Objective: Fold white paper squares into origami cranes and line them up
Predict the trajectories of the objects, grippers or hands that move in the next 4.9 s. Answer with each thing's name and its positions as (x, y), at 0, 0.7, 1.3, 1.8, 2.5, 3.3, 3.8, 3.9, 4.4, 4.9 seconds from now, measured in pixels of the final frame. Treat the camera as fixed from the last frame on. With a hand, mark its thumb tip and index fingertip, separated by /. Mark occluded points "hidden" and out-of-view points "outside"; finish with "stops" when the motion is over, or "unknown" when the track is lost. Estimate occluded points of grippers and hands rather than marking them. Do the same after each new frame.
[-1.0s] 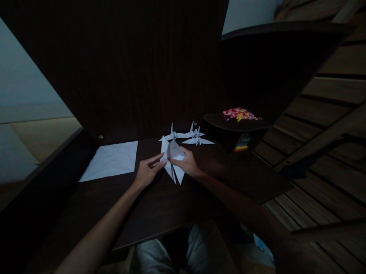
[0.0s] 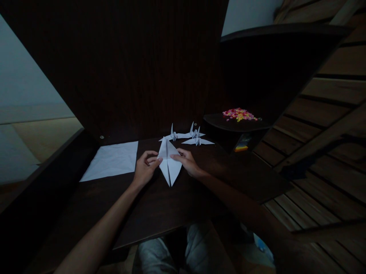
partly folded white paper crane: (169, 161) (165, 161) (163, 161) (164, 161) (165, 164) (155, 156) (151, 152) (150, 152) (148, 151) (147, 150)
left hand: (163, 159)/(159, 153) (165, 162)/(165, 156) (166, 163)/(163, 156) (168, 167)/(165, 155) (166, 162)/(160, 160) (157, 155)/(153, 149) (155, 155)/(148, 147) (155, 155)/(147, 147) (153, 154)/(144, 146) (155, 154)/(144, 146)
right hand: (170, 156)/(172, 157) (171, 154)/(169, 156) (170, 157)/(168, 154) (169, 157)/(171, 153) (167, 161)/(171, 151) (162, 170)/(167, 173) (163, 170)/(166, 171) (162, 169)/(165, 172) (163, 171)/(165, 170) (164, 166)/(165, 167)

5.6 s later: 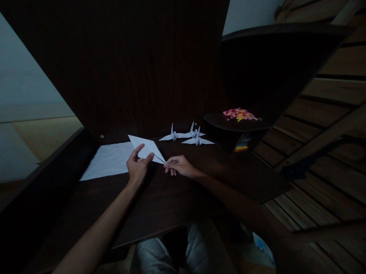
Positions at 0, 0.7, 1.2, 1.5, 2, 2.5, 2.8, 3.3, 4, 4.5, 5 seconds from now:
partly folded white paper crane: (147, 150) (148, 150) (164, 166) (167, 176) (166, 178) (166, 177) (166, 177) (166, 170) (165, 158) (166, 162) (170, 168)
left hand: (155, 153)/(143, 145) (156, 154)/(147, 145) (166, 163)/(163, 162) (170, 173)/(165, 172) (170, 175)/(165, 173) (170, 174)/(166, 173) (170, 175)/(166, 174) (169, 169)/(163, 165) (162, 157)/(156, 153) (161, 159)/(157, 159) (162, 164)/(159, 164)
right hand: (164, 166)/(165, 168) (163, 165)/(166, 168) (166, 159)/(167, 165) (166, 159)/(171, 166) (172, 151)/(175, 161) (169, 155)/(173, 163) (173, 150)/(177, 162) (176, 147)/(174, 160) (169, 156)/(171, 156) (170, 158)/(173, 158) (171, 162)/(173, 157)

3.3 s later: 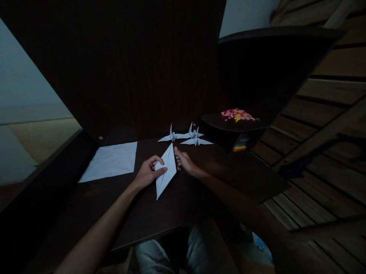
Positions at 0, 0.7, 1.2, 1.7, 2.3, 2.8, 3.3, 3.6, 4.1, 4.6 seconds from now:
partly folded white paper crane: (165, 170) (164, 158) (165, 162) (169, 169) (168, 171) (167, 167) (165, 171) stops
left hand: (168, 170)/(162, 165) (161, 158)/(155, 154) (160, 160)/(156, 160) (161, 165)/(158, 164) (163, 169)/(159, 162) (162, 163)/(157, 158) (162, 167)/(158, 163) (163, 168)/(157, 168) (161, 166)/(160, 168) (163, 169)/(167, 167)
right hand: (175, 148)/(173, 161) (168, 156)/(170, 157) (169, 158)/(172, 159) (170, 162)/(172, 158) (167, 166)/(170, 161) (170, 161)/(171, 155) (172, 164)/(169, 162) (169, 167)/(164, 167) (168, 168)/(162, 168) (168, 168)/(164, 165)

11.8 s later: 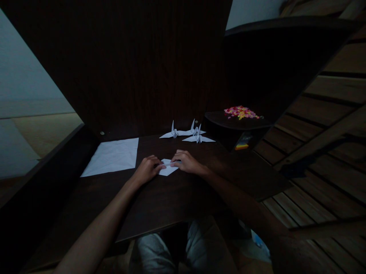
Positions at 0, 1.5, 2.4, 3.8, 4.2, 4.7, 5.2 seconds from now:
partly folded white paper crane: (168, 167) (166, 160) (168, 161) (166, 161) stops
left hand: (167, 167)/(165, 167) (164, 159)/(165, 156) (165, 157)/(166, 159) (167, 159)/(164, 157) (170, 163)/(167, 154) stops
right hand: (171, 165)/(170, 165) (167, 156)/(166, 156) (166, 161)/(167, 158) (167, 159)/(172, 157) (169, 155)/(175, 152) (170, 156)/(167, 154) (167, 157)/(170, 159)

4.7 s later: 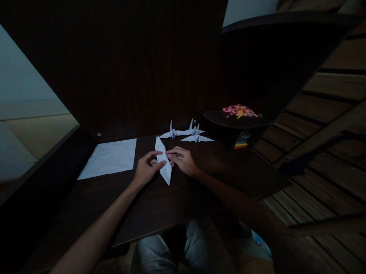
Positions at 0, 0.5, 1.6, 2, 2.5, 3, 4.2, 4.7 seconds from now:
left hand: (166, 163)/(163, 154) (166, 163)/(163, 154) (164, 158)/(158, 156) (165, 159)/(161, 161) (162, 157)/(163, 163) (164, 159)/(163, 158) (168, 162)/(169, 159) (163, 156)/(159, 153)
right hand: (168, 156)/(165, 155) (165, 158)/(168, 159) (166, 158)/(172, 150) (168, 158)/(169, 158) (167, 160)/(166, 161) (165, 159)/(168, 158) (167, 155)/(167, 158) (166, 158)/(172, 149)

